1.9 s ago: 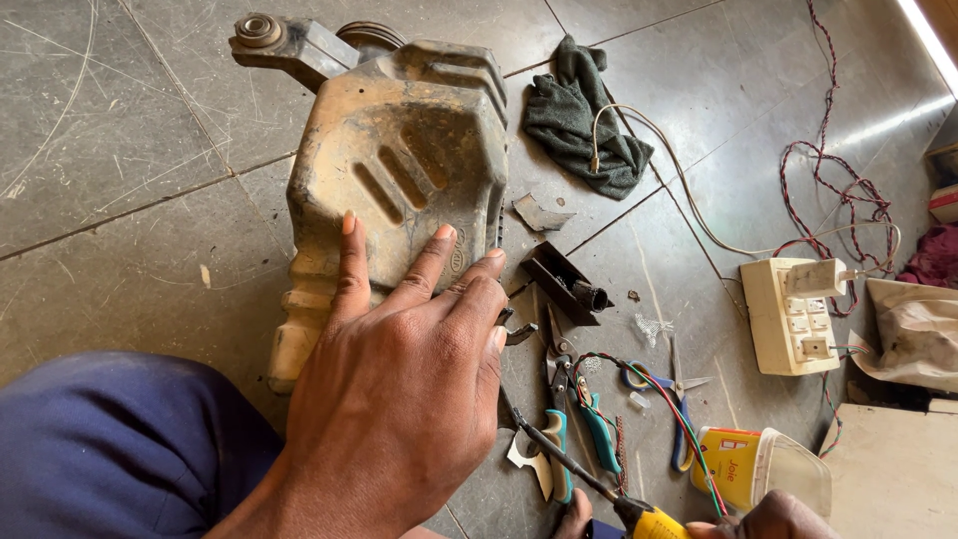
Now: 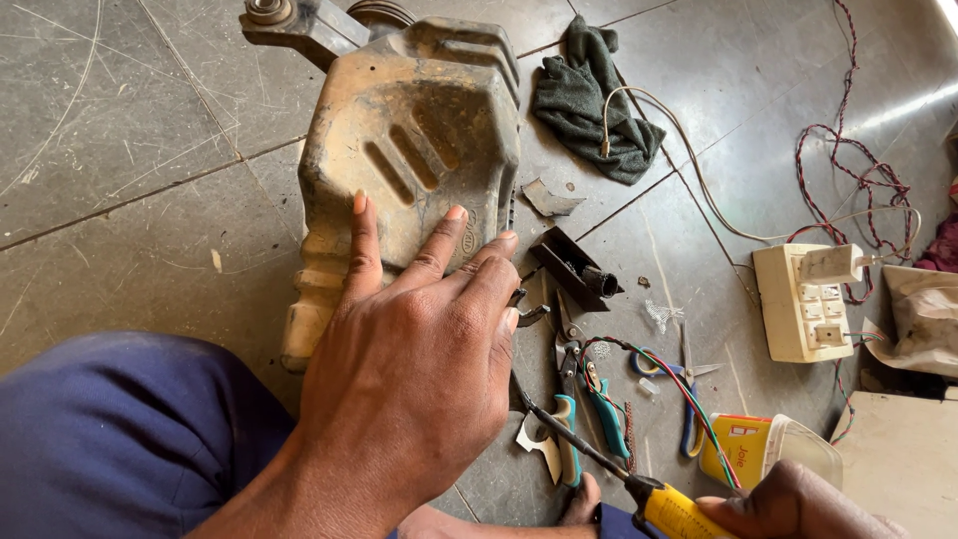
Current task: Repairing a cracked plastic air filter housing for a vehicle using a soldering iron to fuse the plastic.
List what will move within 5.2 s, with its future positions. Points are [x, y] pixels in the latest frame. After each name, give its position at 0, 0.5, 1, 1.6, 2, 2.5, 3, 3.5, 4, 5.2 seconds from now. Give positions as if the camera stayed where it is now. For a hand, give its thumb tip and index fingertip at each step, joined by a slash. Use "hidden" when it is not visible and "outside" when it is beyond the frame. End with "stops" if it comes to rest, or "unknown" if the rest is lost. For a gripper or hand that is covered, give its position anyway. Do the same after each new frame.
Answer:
yellow soldering iron: [669, 508] hidden hidden [702, 451] [696, 448] [692, 447] [687, 446] stops
small curved black plastic piece: [530, 316] [518, 291] [521, 335] [538, 340] [543, 335] stops
dusty plastic air filter housing: [409, 207] [403, 198] [394, 228] [416, 236] [420, 228] stops
left hand: [508, 314]/[505, 252] [513, 315]/[508, 246] [500, 326]/[498, 260] [514, 337]/[512, 283] [524, 337]/[519, 269] [525, 335]/[522, 278] [526, 334]/[523, 275] [526, 333]/[523, 268] stops

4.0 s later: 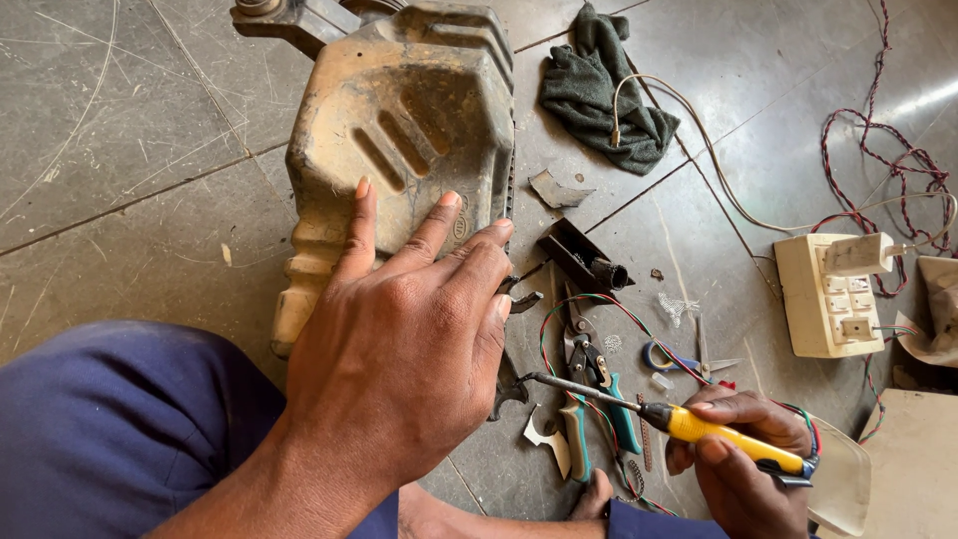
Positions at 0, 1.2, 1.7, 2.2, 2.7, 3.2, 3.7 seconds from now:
yellow soldering iron: [686, 424] [681, 421] [685, 423] [711, 423] [642, 406] [620, 418] [698, 423]
small curved black plastic piece: [524, 302] [521, 302] [523, 301] [522, 303] [524, 298] [526, 296] [504, 271]
dusty plastic air filter housing: [400, 196] [397, 196] [398, 195] [395, 194] [400, 196] [401, 193] [430, 192]
left hand: [503, 305]/[500, 241] [501, 299]/[499, 236] [501, 298]/[500, 236] [500, 301]/[499, 241] [506, 295]/[500, 230] [507, 293]/[501, 231] [485, 291]/[476, 273]
right hand: [716, 445]/[702, 413] [712, 442]/[697, 409] [714, 445]/[700, 412] [757, 433]/[728, 412] [687, 425]/[661, 397] [667, 438]/[645, 412] [756, 439]/[719, 411]

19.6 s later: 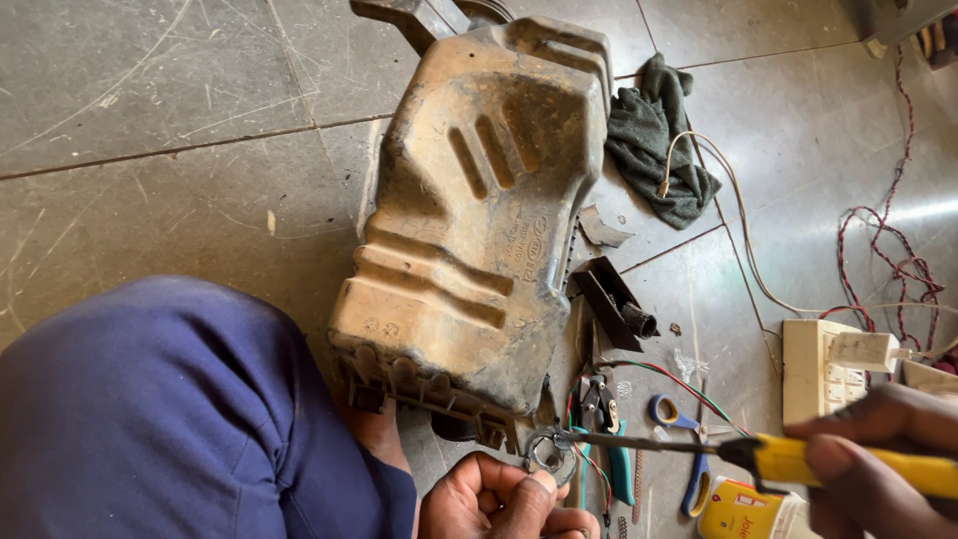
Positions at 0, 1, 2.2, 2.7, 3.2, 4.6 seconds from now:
yellow soldering iron: [775, 458] [764, 445] [750, 493] [756, 485] [761, 477] [733, 459]
right hand: [809, 441]/[815, 435] [808, 431]/[810, 421] [802, 453]/[808, 460] unknown

